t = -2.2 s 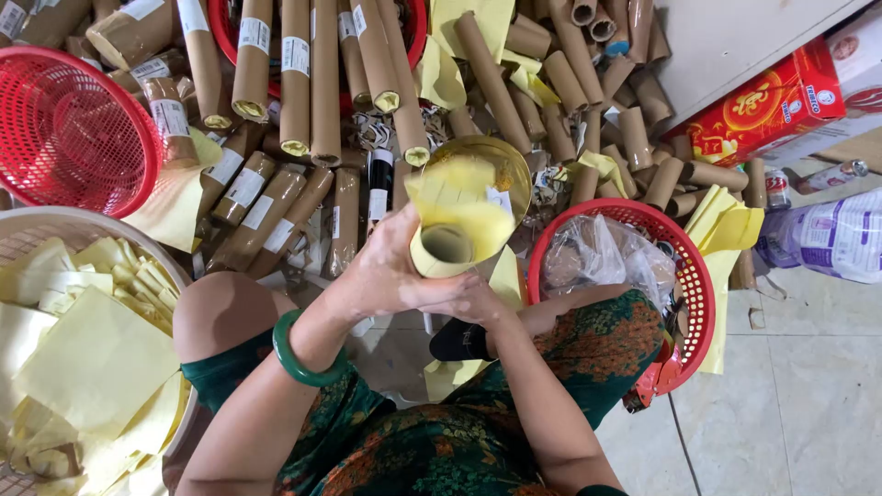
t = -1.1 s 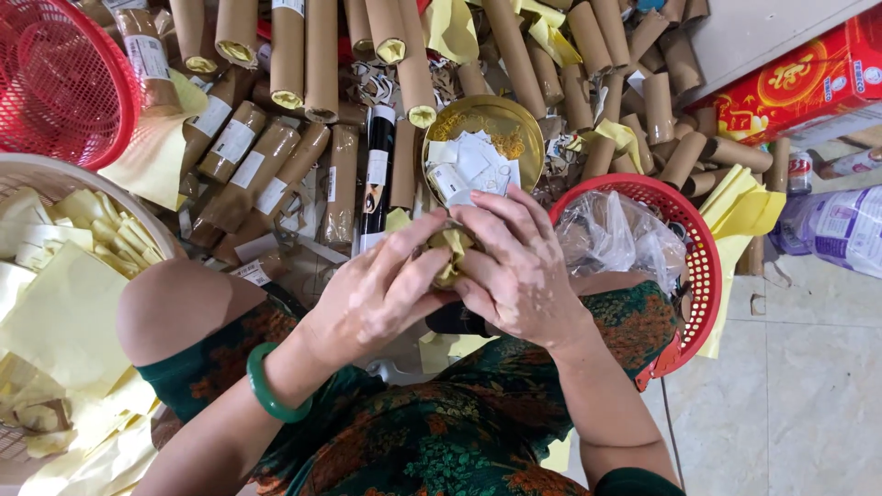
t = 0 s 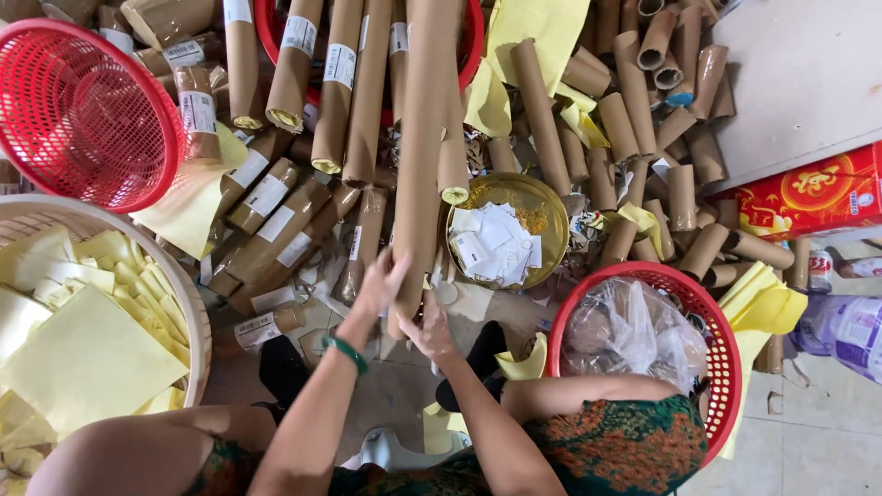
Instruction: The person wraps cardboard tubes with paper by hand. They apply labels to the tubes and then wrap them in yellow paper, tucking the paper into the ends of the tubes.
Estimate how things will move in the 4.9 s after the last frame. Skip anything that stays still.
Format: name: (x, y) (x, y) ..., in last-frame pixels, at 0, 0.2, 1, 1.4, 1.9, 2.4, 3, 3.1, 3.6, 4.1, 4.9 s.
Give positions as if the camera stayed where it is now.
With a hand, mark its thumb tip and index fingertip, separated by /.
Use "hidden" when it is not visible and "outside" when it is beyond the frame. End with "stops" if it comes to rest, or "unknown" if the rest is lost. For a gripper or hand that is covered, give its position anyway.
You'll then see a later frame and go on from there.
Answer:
long brown cardboard tube: (425, 145) (397, 135) (306, 108) stops
rolled black and white cartoon poster: (400, 220) (400, 220) (400, 220) (402, 226) (405, 242) (468, 237) (510, 168) (512, 161) (514, 166) (515, 164) (460, 223)
short brown cardboard tube: (542, 117) (542, 117) (542, 117) (542, 117) (542, 117) (542, 117) (537, 128) (533, 130) (537, 158) (525, 160) (492, 228)
white barcode shipping label: (399, 221) (399, 221) (399, 221) (400, 228) (406, 230) (469, 239) (513, 152) (515, 143) (518, 149) (519, 148) (466, 211)
left hand: (412, 256)/(390, 245) (392, 263)/(389, 249) (392, 285)/(373, 260) (403, 295)/(383, 279) (402, 286)/(398, 282) (434, 306)/(426, 284) (499, 216)/(481, 213) (501, 205)/(488, 202) (505, 210)/(490, 202) (504, 211)/(487, 203) (437, 268)/(428, 252)
right hand: (397, 317)/(412, 293) (402, 271)/(404, 259) (419, 275)/(418, 274) (412, 272)/(414, 268) (406, 273)/(415, 270) (470, 274)/(463, 275) (526, 190)/(546, 174) (527, 195)/(549, 173) (556, 182)/(560, 179) (519, 189)/(545, 174) (476, 257)/(476, 247)

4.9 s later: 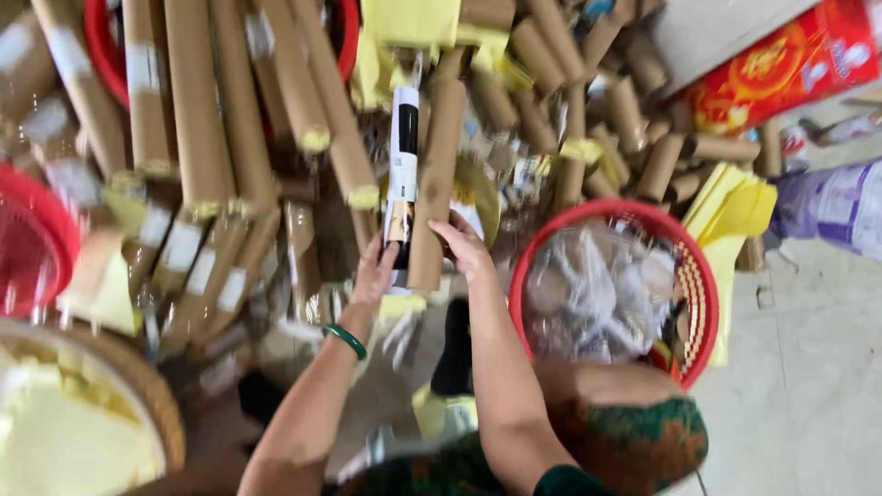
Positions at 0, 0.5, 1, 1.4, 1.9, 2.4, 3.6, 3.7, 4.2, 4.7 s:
rolled black and white cartoon poster: (402, 190) (306, 275) (381, 305) (410, 284) (413, 252) (374, 242) stops
short brown cardboard tube: (437, 186) (337, 263) (332, 269) stops
white barcode shipping label: (402, 176) (307, 260) (387, 283) (416, 262) (427, 226) (346, 248) (407, 230) (383, 232) (347, 242) (321, 259)
white barcode shipping label: hidden hidden hidden hidden hidden hidden (355, 266) (352, 274) (328, 346) (328, 346)
left hand: (394, 243)/(383, 227) (320, 320)/(307, 307) (368, 344)/(373, 324) (396, 324)/(394, 305) (411, 278)/(382, 261) (347, 246)/(346, 237) (372, 262)/(320, 246) (377, 247)/(354, 237) (335, 256)/(334, 248) (314, 276)/(317, 253)
right hand: (431, 221)/(432, 209) (347, 304)/(364, 275) (379, 250)/(389, 240) (419, 246)/(417, 239) (437, 233)/(448, 216) (387, 253)/(385, 256) (413, 237)/(411, 219) (391, 244)/(387, 220) (365, 258)/(363, 234) (387, 261)/(376, 256)

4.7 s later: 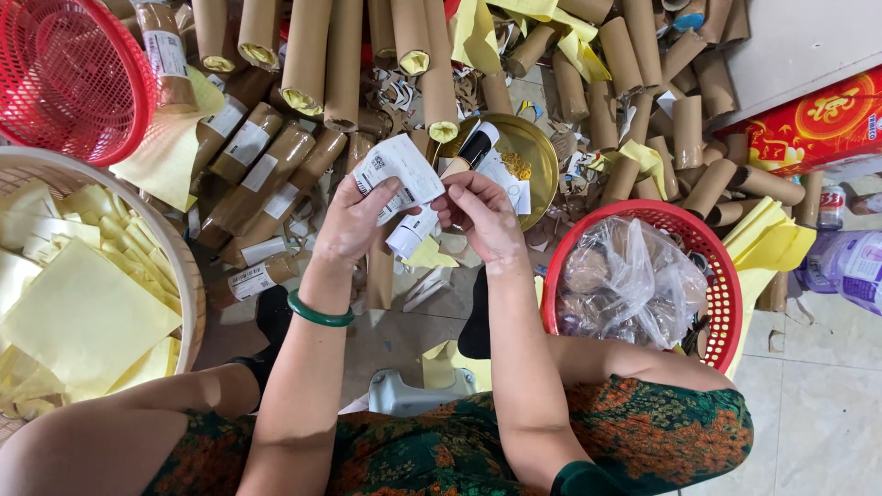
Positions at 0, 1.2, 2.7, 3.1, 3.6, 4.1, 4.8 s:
long brown cardboard tube: (306, 45) (306, 45) (306, 45) (321, 2) (359, 96) (367, 156) (379, 132)
white barcode shipping label: (398, 175) (439, 196) (425, 187) (427, 194) (435, 186) (415, 186) (403, 178)
left hand: (396, 181)/(404, 162) (430, 209)/(434, 193) (338, 139)/(290, 136) (337, 127)/(306, 135) (386, 187)/(395, 189) (359, 201)/(380, 198) (387, 226)/(386, 200)
right hand: (458, 190)/(449, 183) (446, 202)/(444, 201) (456, 187)/(454, 178) (456, 192)/(455, 185) (465, 184)/(469, 175) (436, 189)/(442, 174) (410, 186)/(426, 163)

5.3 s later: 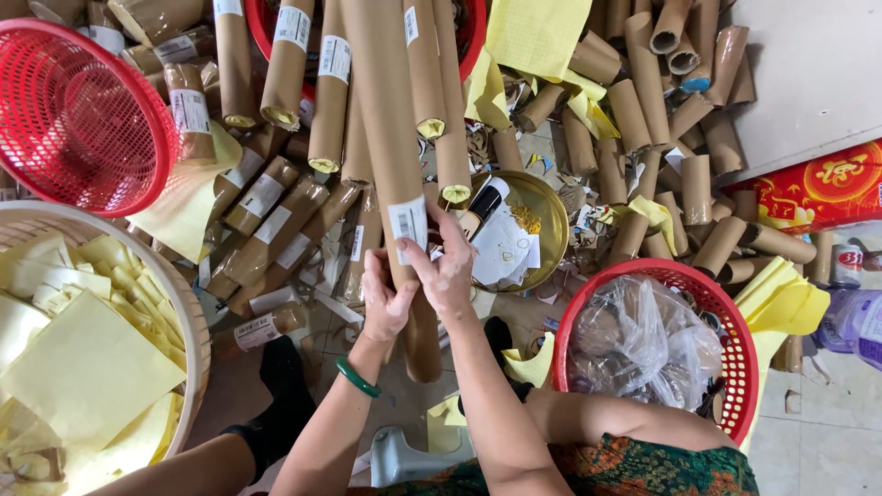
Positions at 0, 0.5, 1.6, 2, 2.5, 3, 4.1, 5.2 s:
long brown cardboard tube: (395, 165) (547, 180) (352, 129) stops
rolled black and white cartoon poster: (460, 231) (460, 231) (466, 213) (480, 206) (473, 216) (471, 215) (464, 229) (464, 229)
white barcode shipping label: (409, 229) (508, 240) hidden hidden hidden hidden hidden hidden
white barcode shipping label: (432, 278) (432, 278) (442, 249) (456, 259) (460, 248) (458, 250) (399, 223) (439, 229)
left hand: (416, 275)/(395, 254) (439, 345)/(434, 306) (439, 273)/(422, 239) (454, 268)/(444, 247) (460, 263)/(447, 233) (447, 265)/(443, 239) (401, 212)/(404, 208) (420, 245)/(421, 237)
right hand: (402, 240)/(426, 201) (515, 204)/(521, 189) (460, 243)/(463, 235) (468, 232)/(455, 225) (468, 246)/(475, 243) (456, 252)/(471, 251) (435, 235)/(432, 234) (429, 236)/(428, 240)

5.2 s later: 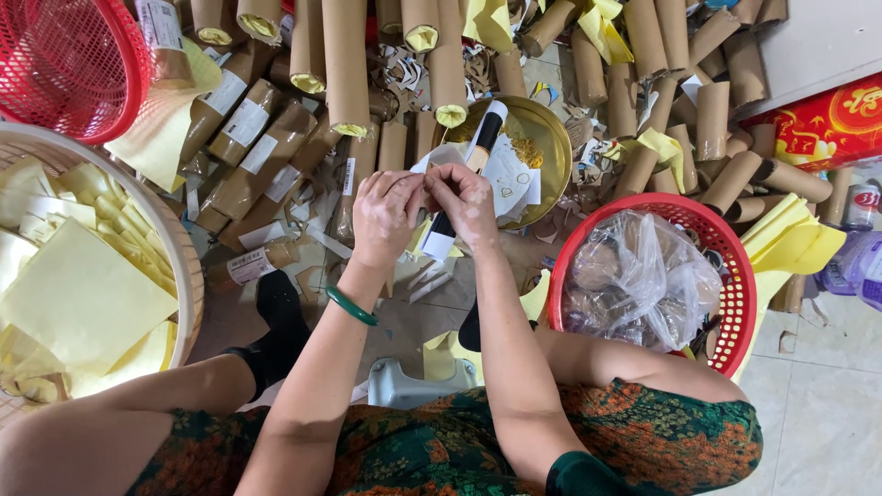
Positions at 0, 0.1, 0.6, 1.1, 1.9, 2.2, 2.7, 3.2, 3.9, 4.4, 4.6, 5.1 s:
short brown cardboard tube: (391, 172) (391, 172) (391, 172) (391, 172) (391, 172) (391, 172) (391, 172) (391, 172) (391, 172) (391, 172) (391, 172) (373, 179)
white barcode shipping label: (434, 160) (434, 155) (436, 153) (431, 146) (434, 154) (436, 150) (436, 157) (498, 176) (434, 159) (468, 162) (494, 154) (448, 177)
white label backing sheet: hidden hidden hidden hidden hidden hidden hidden (367, 162) (366, 154) (366, 151) (301, 134) (275, 144)
left hand: (418, 187)/(418, 178) (418, 189)/(418, 177) (415, 186)/(414, 178) (412, 180)/(409, 176) (407, 180)/(410, 175) (415, 184)/(414, 174) (406, 184)/(408, 180) (340, 180)/(351, 177) (413, 194)/(400, 162) (348, 184)/(344, 178) (350, 187)/(314, 182) (389, 229)/(358, 192)
right hand: (429, 178)/(427, 184) (428, 178)/(428, 184) (425, 179)/(428, 175) (427, 177)/(427, 177) (424, 179)/(427, 177) (425, 178)/(426, 174) (423, 180)/(426, 177) (487, 181)/(491, 179) (453, 164)/(451, 153) (490, 160)/(493, 156) (517, 156)/(517, 153) (469, 172)/(470, 168)

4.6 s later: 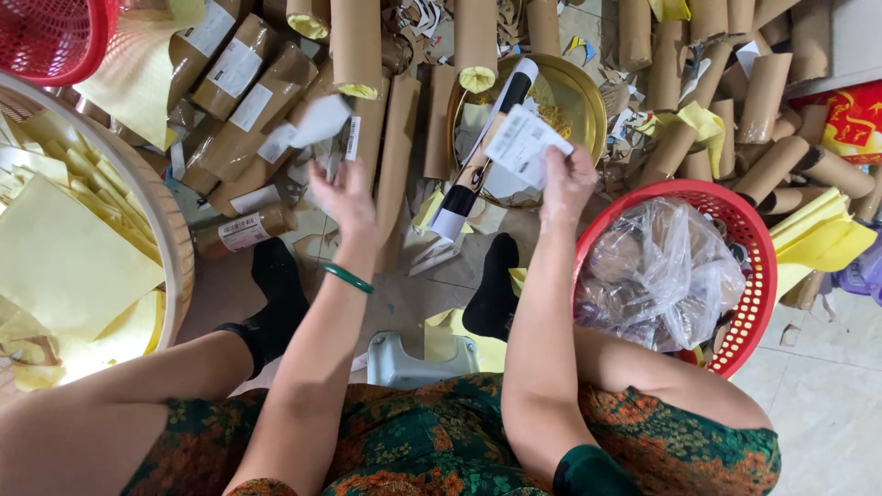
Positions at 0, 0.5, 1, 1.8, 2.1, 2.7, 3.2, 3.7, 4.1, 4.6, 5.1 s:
rolled black and white cartoon poster: (485, 149) (485, 149) (485, 149) (485, 149) (485, 149) (485, 149) (492, 153) (507, 136) (470, 198) (454, 235) (408, 125)
short brown cardboard tube: (394, 168) (388, 156) (388, 211) (390, 220) (396, 222) (425, 203) (434, 172) (466, 192) stops
white barcode shipping label: (526, 146) (474, 167) (427, 196) (413, 203) (407, 206) (416, 199) (414, 182) (422, 188) (422, 188) (422, 188) hidden
white label backing sheet: (321, 121) (290, 130) (290, 130) (290, 130) (290, 130) (290, 130) (290, 130) (290, 130) (290, 130) (290, 130) hidden
left hand: (365, 165)/(325, 155) (401, 209)/(370, 167) (385, 196)/(395, 193) (385, 191)/(400, 189) (379, 189)/(404, 191) (420, 194)/(413, 193) (424, 191)/(406, 166) (513, 176)/(465, 130) (488, 218)/(456, 175) (440, 272)/(422, 211) (422, 108)/(437, 112)
right hand: (550, 148)/(550, 145) (495, 161)/(496, 156) (438, 187)/(442, 181) (420, 196)/(424, 190) (411, 203)/(433, 165) (428, 176)/(431, 169) (456, 196)/(502, 174) (458, 223)/(468, 183) (499, 173)/(504, 165) (571, 177)/(577, 179) (546, 163)/(547, 154)

